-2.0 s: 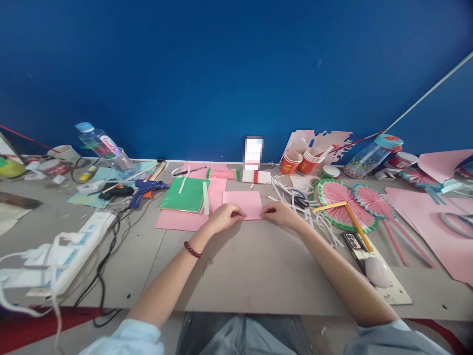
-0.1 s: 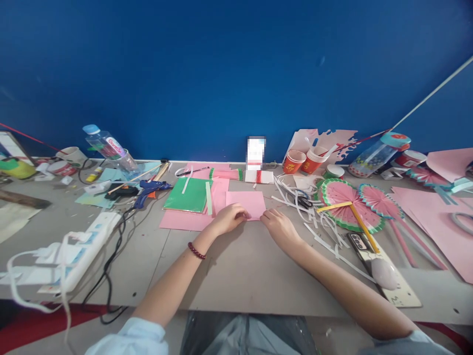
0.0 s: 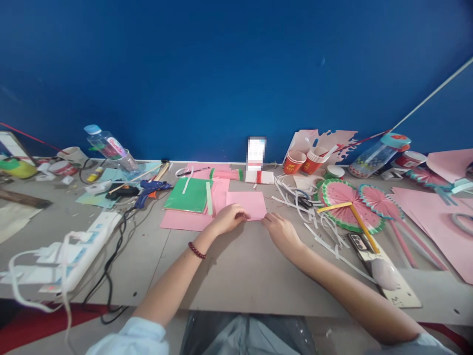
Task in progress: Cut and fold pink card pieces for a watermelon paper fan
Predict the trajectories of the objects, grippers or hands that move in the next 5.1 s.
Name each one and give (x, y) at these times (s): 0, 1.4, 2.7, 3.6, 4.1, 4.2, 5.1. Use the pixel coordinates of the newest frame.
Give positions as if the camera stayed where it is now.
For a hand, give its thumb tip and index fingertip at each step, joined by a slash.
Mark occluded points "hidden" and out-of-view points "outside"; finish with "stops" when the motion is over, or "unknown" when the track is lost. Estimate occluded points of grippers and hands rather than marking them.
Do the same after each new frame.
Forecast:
right hand: (270, 226)/(264, 228) (261, 236)/(254, 221) (261, 236)/(253, 221) (269, 232)/(261, 222) (269, 234)/(261, 222) (269, 234)/(262, 223) (269, 232)/(258, 222)

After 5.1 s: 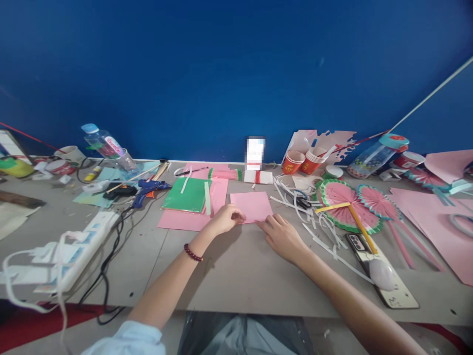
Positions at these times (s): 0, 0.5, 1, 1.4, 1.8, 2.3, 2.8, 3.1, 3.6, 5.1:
left hand: (245, 220)/(245, 221) (242, 220)/(244, 221) (243, 220)/(243, 221) (243, 221)/(241, 220) (242, 221)/(240, 220) (240, 219)/(240, 221) (241, 220)/(240, 222) (238, 218)/(239, 217) (241, 223)/(248, 225) (249, 248)/(252, 225)

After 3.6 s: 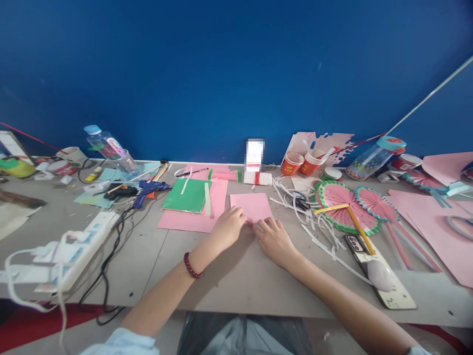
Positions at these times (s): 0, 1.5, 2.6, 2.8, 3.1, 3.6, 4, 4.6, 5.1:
pink card with green edge strips: (251, 208) (251, 209) (251, 208) (252, 208) (248, 210) (247, 214) (250, 217) (247, 219) (241, 222)
left hand: (241, 224)/(247, 226) (248, 249)/(251, 226) (233, 222)/(235, 223) (235, 218)/(237, 222) (247, 225)/(247, 222) (245, 222)/(247, 224) (249, 227)/(251, 227) (231, 218)/(231, 218) (224, 205)/(229, 209)
right hand: (260, 236)/(252, 227) (260, 236)/(251, 225) (258, 228)/(254, 223) (258, 227)/(255, 221) (266, 222)/(260, 222) stops

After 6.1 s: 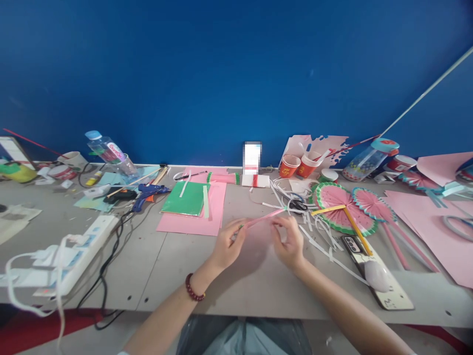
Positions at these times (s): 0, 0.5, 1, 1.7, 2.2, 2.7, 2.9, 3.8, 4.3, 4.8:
pink card with green edge strips: (260, 220) (255, 222) (251, 209) (245, 211) stops
left hand: (245, 227)/(254, 222) (234, 218)/(239, 226) (233, 215)/(237, 215) (232, 225)/(238, 227) (233, 218)/(238, 221) stops
right hand: (275, 228)/(272, 220) (281, 211)/(277, 213) (277, 215)/(272, 214) (263, 225)/(259, 227) (265, 220)/(262, 223) stops

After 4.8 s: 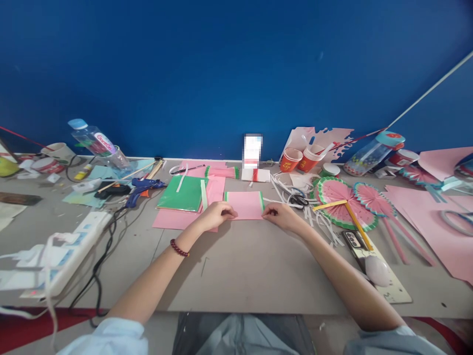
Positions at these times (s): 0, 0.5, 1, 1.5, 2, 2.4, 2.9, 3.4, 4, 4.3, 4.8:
left hand: (235, 216)/(236, 216) (234, 215)/(234, 211) (232, 214)/(237, 214) (232, 221)/(236, 226) (242, 238)/(240, 219) (241, 238)/(242, 220) (241, 239)/(243, 220) (242, 239)/(244, 221) (240, 233)/(245, 220) stops
right hand: (267, 217)/(265, 219) (267, 216)/(265, 219) (267, 217)/(264, 218) (265, 220)/(262, 224) (267, 230)/(257, 222) (262, 233)/(256, 221) (258, 236)/(253, 219) stops

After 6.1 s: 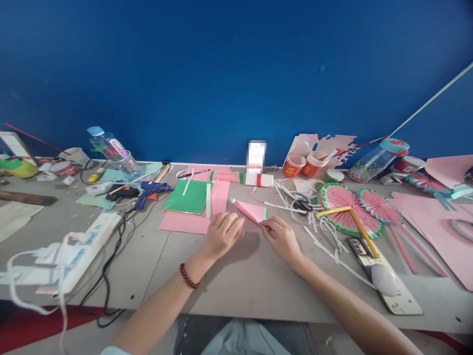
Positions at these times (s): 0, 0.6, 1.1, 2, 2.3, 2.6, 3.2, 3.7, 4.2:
pink card with green edge strips: (250, 211) (255, 208) (252, 221) (254, 248) (253, 241) (251, 243) (250, 242) (254, 205) (248, 211)
left hand: (239, 225)/(244, 222) (243, 229)/(249, 225) (242, 224)/(242, 223) (242, 230)/(245, 229) (237, 224)/(239, 225) (236, 222)/(236, 224) (235, 223)/(238, 226) (233, 216)/(239, 218) (234, 224)/(238, 226)
right hand: (264, 225)/(260, 226) (259, 236)/(249, 227) (265, 227)/(260, 220) (270, 221)/(269, 223) (272, 217)/(273, 222) (268, 221)/(267, 219) (269, 223)/(269, 226) (281, 210)/(272, 208) (269, 222)/(264, 225)

